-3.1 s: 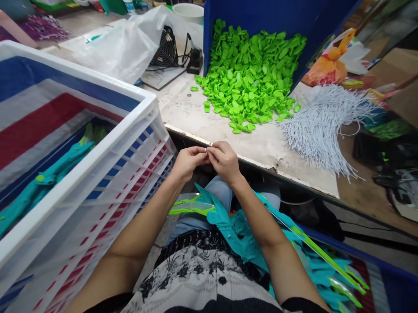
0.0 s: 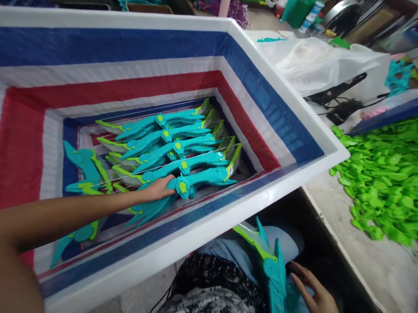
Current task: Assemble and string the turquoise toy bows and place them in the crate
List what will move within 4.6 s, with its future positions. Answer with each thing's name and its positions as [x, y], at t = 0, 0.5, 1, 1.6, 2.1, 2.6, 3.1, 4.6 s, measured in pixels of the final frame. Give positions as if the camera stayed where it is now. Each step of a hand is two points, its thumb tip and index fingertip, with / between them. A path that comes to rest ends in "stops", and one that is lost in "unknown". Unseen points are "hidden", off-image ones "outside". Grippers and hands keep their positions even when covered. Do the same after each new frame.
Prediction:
turquoise toy bow with green tips: [184, 187] [196, 157] hidden hidden hidden hidden hidden hidden
turquoise toy bow with green tips: hidden outside [312, 290] [317, 290] [312, 285] [313, 279] [318, 284] [328, 304]
turquoise toy bow with green tips: outside outside outside [267, 305] outside stops
small green plastic cap: hidden hidden hidden hidden [389, 261] [387, 284] [385, 276] [330, 308]
left hand: [177, 190]/[177, 182] [194, 174]/[190, 165] unknown
right hand: [293, 279]/[290, 266] [285, 305]/[295, 280] [318, 299]/[329, 285] [386, 261]/[381, 246] [383, 259]/[390, 249] [386, 289]/[383, 276] [386, 279]/[383, 271] outside/[325, 302]

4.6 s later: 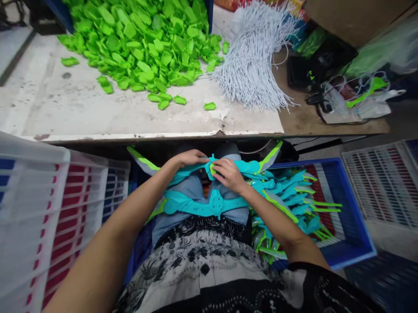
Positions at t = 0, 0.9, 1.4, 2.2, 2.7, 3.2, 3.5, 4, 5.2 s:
small green plastic cap: [210, 106] [210, 106] [210, 106] [210, 106] [216, 113] [219, 116] [217, 136] [211, 167] [211, 167]
left hand: [212, 162]/[211, 164] [214, 167]/[208, 166] [217, 169]/[206, 168] [210, 170]/[209, 157] [212, 179]/[213, 157] [211, 168]/[209, 157] [211, 165]/[212, 165] [213, 161]/[212, 163] [215, 220]/[219, 188]
right hand: [213, 174]/[211, 169] [211, 174]/[212, 152] [211, 176]/[211, 152] [219, 132]/[215, 132] [219, 108]/[217, 105] [221, 118]/[218, 114] [217, 142]/[213, 135] [211, 173]/[209, 167] [204, 108]/[202, 104]

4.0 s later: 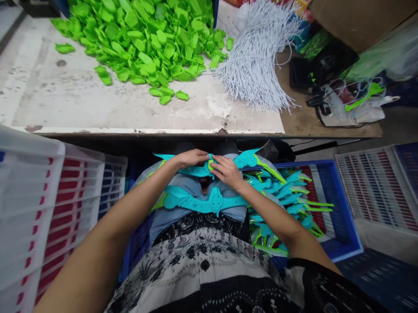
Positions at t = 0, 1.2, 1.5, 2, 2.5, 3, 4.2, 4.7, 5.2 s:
turquoise toy bow with green tips: [216, 201] [215, 204] [215, 211] [216, 201] [216, 205] [215, 200] [211, 200] stops
small green plastic cap: hidden [209, 105] [213, 113] [213, 139] [216, 203] [214, 208] hidden hidden hidden
small green plastic cap: hidden hidden hidden hidden hidden hidden [206, 114] [213, 127] [211, 200]
left hand: [213, 159]/[213, 162] [214, 218]/[219, 186] [211, 224]/[216, 197] [217, 196]/[210, 200] [218, 195]/[212, 199] [219, 204]/[215, 196] [210, 204]/[210, 181] [211, 193]/[214, 190] [215, 189]/[212, 193]
right hand: [211, 171]/[209, 166] [206, 105]/[204, 101] [215, 120]/[215, 116] [215, 146]/[212, 139] [218, 210]/[213, 205] [213, 211]/[214, 187] [207, 106]/[208, 114] [211, 133]/[207, 126] [214, 207]/[210, 201]

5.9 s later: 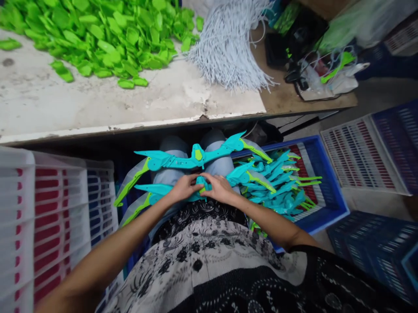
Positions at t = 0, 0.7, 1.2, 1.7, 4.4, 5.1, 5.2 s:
turquoise toy bow with green tips: [201, 187] [191, 185] stops
small green plastic cap: [202, 189] [191, 184] stops
white bowstring: hidden hidden hidden [263, 143] [263, 147] [349, 95] [303, 106]
white bowstring: hidden hidden hidden [259, 138] [204, 205] stops
left hand: [206, 185]/[205, 178] [204, 165]/[203, 152] [198, 164]/[196, 150] [241, 187]/[240, 185] [243, 136]/[236, 133] unknown
right hand: [201, 194]/[200, 175] [243, 85]/[246, 80] [262, 107]/[262, 110] [276, 186]/[274, 188] [315, 165]/[309, 169] [353, 126]/[335, 129] [302, 138]/[300, 141]

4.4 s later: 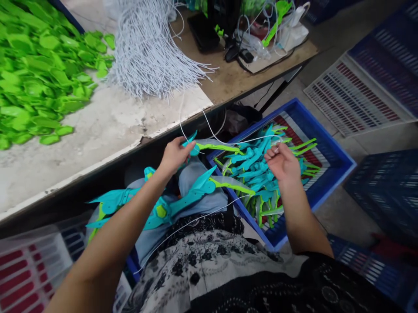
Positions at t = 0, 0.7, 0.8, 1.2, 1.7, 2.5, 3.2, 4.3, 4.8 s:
turquoise toy bow with green tips: [150, 178] [153, 176] [153, 176] [153, 176] [154, 174] [149, 180] [167, 168] [163, 171] [164, 172]
white bowstring: [225, 143] [284, 54] [246, 84] [240, 95] [238, 96] [172, 185] [141, 205] [138, 204] [137, 200]
right hand: [281, 144]/[279, 149] [303, 86]/[287, 97] [259, 119]/[260, 121] [239, 149]/[240, 152] [237, 152]/[236, 152] [231, 148]/[233, 134] [151, 190]/[131, 185] [146, 188]/[136, 180] [149, 187]/[137, 180]

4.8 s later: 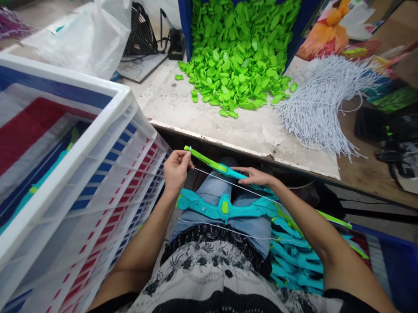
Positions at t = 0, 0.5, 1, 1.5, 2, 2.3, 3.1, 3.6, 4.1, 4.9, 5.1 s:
turquoise toy bow with green tips: [253, 183] [251, 182] [253, 187] [262, 185] [261, 188] [261, 190] [261, 191] [259, 191] [250, 196] stops
turquoise toy bow with green tips: [225, 208] [225, 208] [225, 208] [225, 208] [225, 208] [225, 208] [225, 208] [225, 208] [229, 204] [217, 230] [234, 232]
small green plastic cap: hidden hidden hidden hidden hidden hidden [262, 188] [259, 189] [252, 193] stops
white bowstring: [258, 194] [260, 194] [260, 199] [273, 202] [277, 202] [276, 206] [278, 218] [268, 217] [237, 221] stops
white bowstring: [227, 229] [227, 229] [227, 229] [227, 229] [227, 229] [227, 229] [227, 229] [227, 229] [226, 236] [225, 254] [207, 255]
left hand: [190, 153]/[188, 155] [194, 153]/[193, 150] [198, 155]/[194, 153] [197, 144]/[200, 148] [194, 145]/[193, 146] [192, 145]/[190, 147] [199, 150]/[199, 151] [192, 165]/[195, 157] [186, 220]/[184, 225] [169, 241]/[171, 246] [159, 231]/[164, 231]
right hand: [239, 182]/[230, 168] [222, 163]/[218, 156] [200, 147]/[201, 151] [202, 145]/[201, 148] [197, 143]/[195, 145] [194, 145]/[188, 141] [201, 148]/[198, 152] [200, 155]/[197, 157] [169, 207]/[166, 197] [148, 219]/[141, 207] [171, 212]/[167, 201]

